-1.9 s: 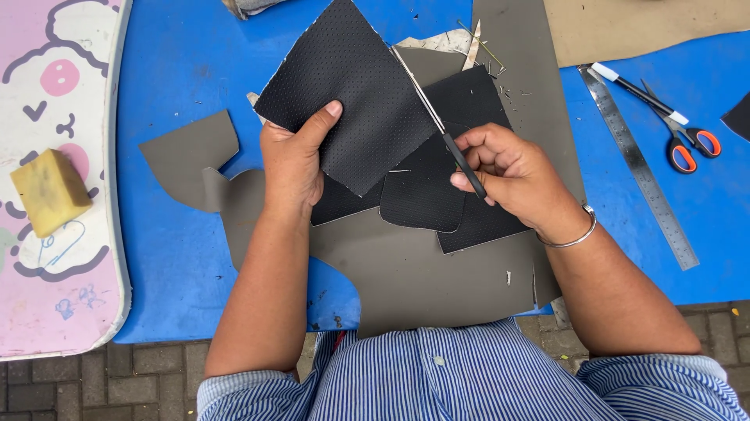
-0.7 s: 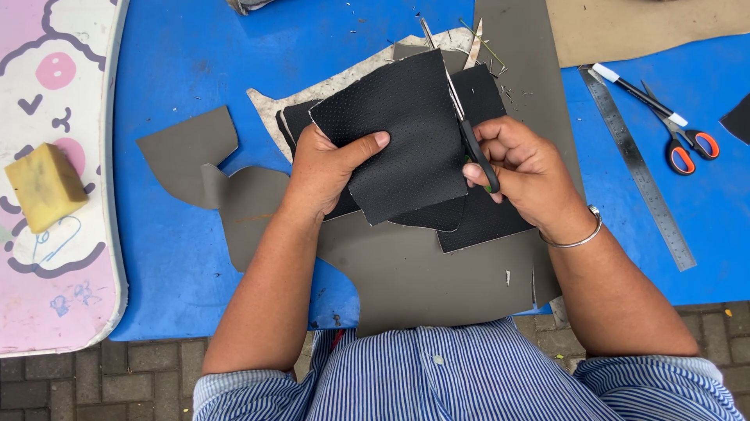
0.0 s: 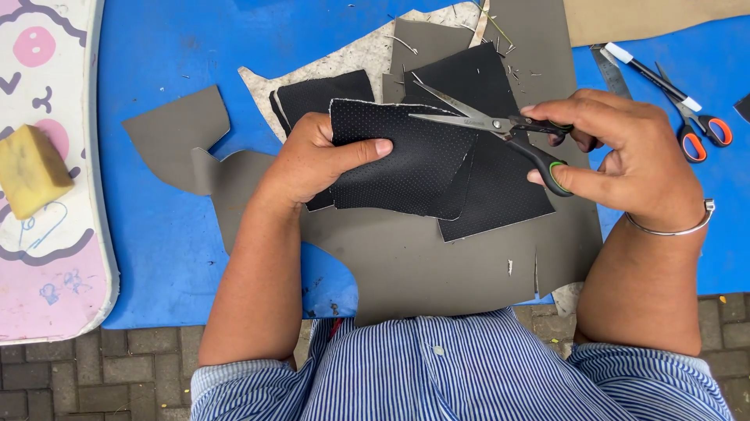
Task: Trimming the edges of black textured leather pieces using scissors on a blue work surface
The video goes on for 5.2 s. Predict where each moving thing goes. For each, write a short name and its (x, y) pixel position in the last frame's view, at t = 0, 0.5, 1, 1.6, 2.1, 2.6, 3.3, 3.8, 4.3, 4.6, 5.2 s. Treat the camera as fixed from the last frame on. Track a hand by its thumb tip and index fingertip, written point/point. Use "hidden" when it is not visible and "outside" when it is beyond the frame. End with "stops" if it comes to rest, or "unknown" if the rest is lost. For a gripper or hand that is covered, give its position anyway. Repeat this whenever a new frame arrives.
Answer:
black perforated leather piece: (401, 156) (403, 170) (403, 172) (410, 196) (418, 200) (428, 207) (434, 124) (388, 141) (388, 151) (393, 158) (400, 165)
scissors with black and green handles: (498, 125) (473, 140) (483, 136) (461, 154) (457, 158) (454, 121) (584, 61) (499, 115) (486, 125) (478, 130) (472, 130)
left hand: (387, 149)/(378, 151) (397, 164)/(403, 155) (396, 167)/(407, 148) (404, 190)/(414, 175) (412, 197)/(414, 194) (431, 185)/(439, 188) (403, 130)/(395, 100) (363, 119)/(354, 106) (363, 129)/(357, 114) (370, 136)/(364, 122) (379, 143)/(369, 135)
right hand: (550, 171)/(530, 115) (527, 167)/(509, 132) (538, 177)/(513, 122) (512, 178)/(497, 144) (511, 188)/(487, 148) (439, 169)/(445, 120) (500, 109)/(537, 71) (541, 168)/(521, 107) (530, 169)/(516, 120) (521, 174)/(507, 121) (515, 176)/(499, 125)

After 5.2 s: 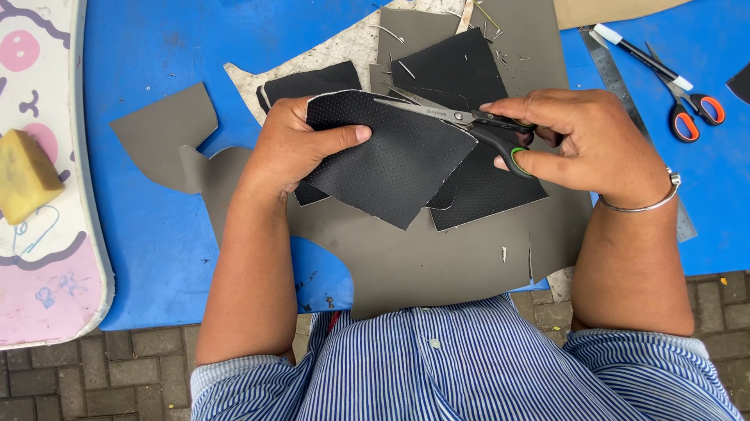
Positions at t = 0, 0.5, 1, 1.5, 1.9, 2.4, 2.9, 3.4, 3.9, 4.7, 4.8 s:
black perforated leather piece: (389, 156) (397, 162) (407, 177) (413, 186) (420, 192) (399, 118) (392, 136) (396, 147) (404, 151) stops
scissors with black and green handles: (461, 117) (451, 125) (438, 131) (434, 132) (451, 110) (466, 74) (481, 102) (470, 113) stops
left hand: (367, 133)/(357, 126) (377, 142)/(363, 141) (393, 155)/(397, 134) (401, 161)/(405, 141) (408, 170)/(416, 145) (374, 95)/(372, 81) (376, 116)/(377, 109) (381, 125)/(373, 132) (390, 132)/(387, 131) (385, 127)/(378, 134) (390, 129)/(389, 128)
right hand: (505, 161)/(487, 110) (501, 157)/(480, 118) (497, 164)/(470, 121) (491, 162)/(465, 124) (444, 174)/(434, 108) (431, 133)/(444, 84) (536, 149)/(519, 91) (522, 148)/(511, 100) (514, 145)/(504, 106) (516, 152)/(507, 100) (519, 151)/(504, 101)

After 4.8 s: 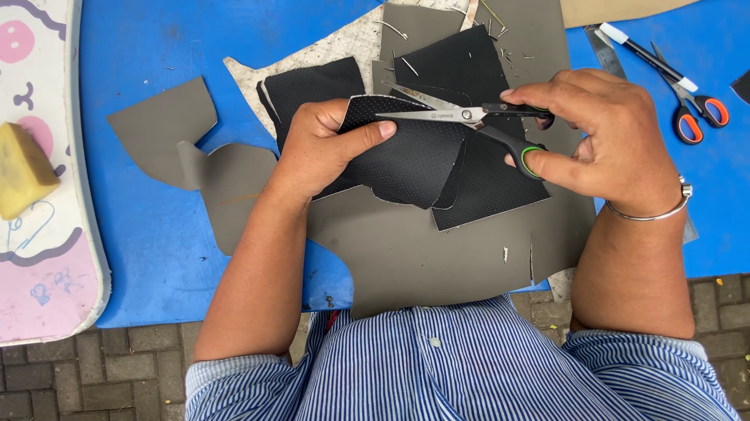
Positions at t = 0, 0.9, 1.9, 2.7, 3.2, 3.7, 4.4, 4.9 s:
black perforated leather piece: (405, 152) (413, 163) (404, 207) (394, 97) (305, 37) (315, 44) (343, 47) (361, 62)
scissors with black and green handles: (469, 115) (445, 122) (444, 102) (483, 84) (420, 108) (419, 101) (434, 95) (445, 88)
left hand: (392, 127)/(392, 126) (404, 142)/(404, 137) (411, 152)/(411, 143) (401, 115)/(370, 72) (317, 64)/(256, 14) (325, 68)/(279, 28) (351, 84)/(297, 27) (367, 94)/(315, 29)
right hand: (523, 152)/(509, 100) (501, 152)/(485, 116) (431, 166)/(425, 115) (428, 138)/(446, 91) (433, 153)/(415, 135) (423, 158)/(415, 135) (433, 150)/(425, 133) (446, 140)/(437, 122)

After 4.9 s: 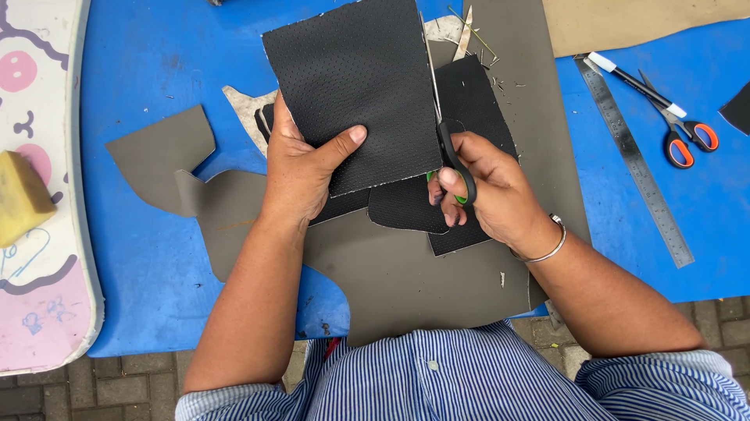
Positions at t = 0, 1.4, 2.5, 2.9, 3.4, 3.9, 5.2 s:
black perforated leather piece: (357, 96) (339, 146) (342, 179) (355, 189) (365, 199) (395, 231) (333, 106)
scissors with black and green handles: (439, 120) (453, 162) (438, 178) (440, 176) (440, 173) (450, 151) (444, 144)
left hand: (363, 127)/(312, 66) (324, 126)/(321, 119) (334, 156)/(339, 142) (351, 167)/(354, 161) (363, 178)/(367, 175) (403, 208)/(407, 204) (325, 111)/(307, 88)
right hand: (441, 171)/(432, 152) (479, 206)/(447, 184) (461, 224)/(441, 198) (464, 220)/(446, 199) (457, 219)/(444, 199) (440, 203)/(439, 150) (450, 193)/(438, 155)

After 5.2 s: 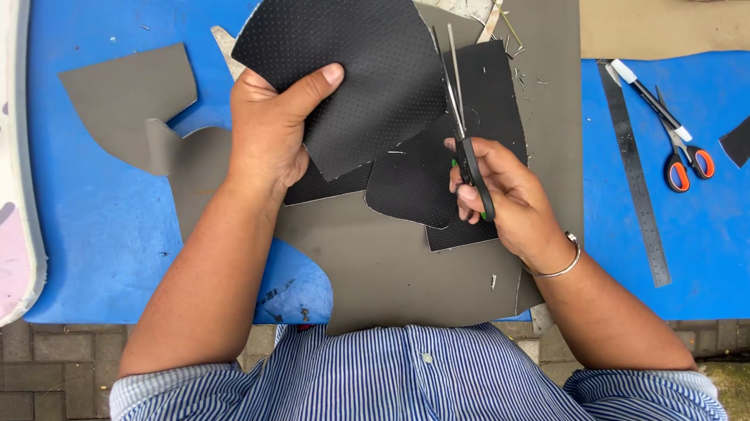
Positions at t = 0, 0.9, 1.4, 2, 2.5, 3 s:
black perforated leather piece: (349, 70) (357, 90) (379, 100) (391, 122) (381, 143) (368, 185)
scissors with black and green handles: (462, 133) (451, 152) (459, 143) (465, 137) (497, 144) (499, 170)
left hand: (340, 74)/(321, 43) (343, 82)/(325, 53) (365, 101)/(355, 66) (384, 117)/(374, 96) (366, 116)/(372, 117) (364, 159)/(377, 163)
right hand: (460, 188)/(451, 144) (444, 207)/(439, 175) (450, 198)/(444, 180) (456, 191)/(453, 165) (505, 201)/(489, 163) (537, 226)/(507, 181)

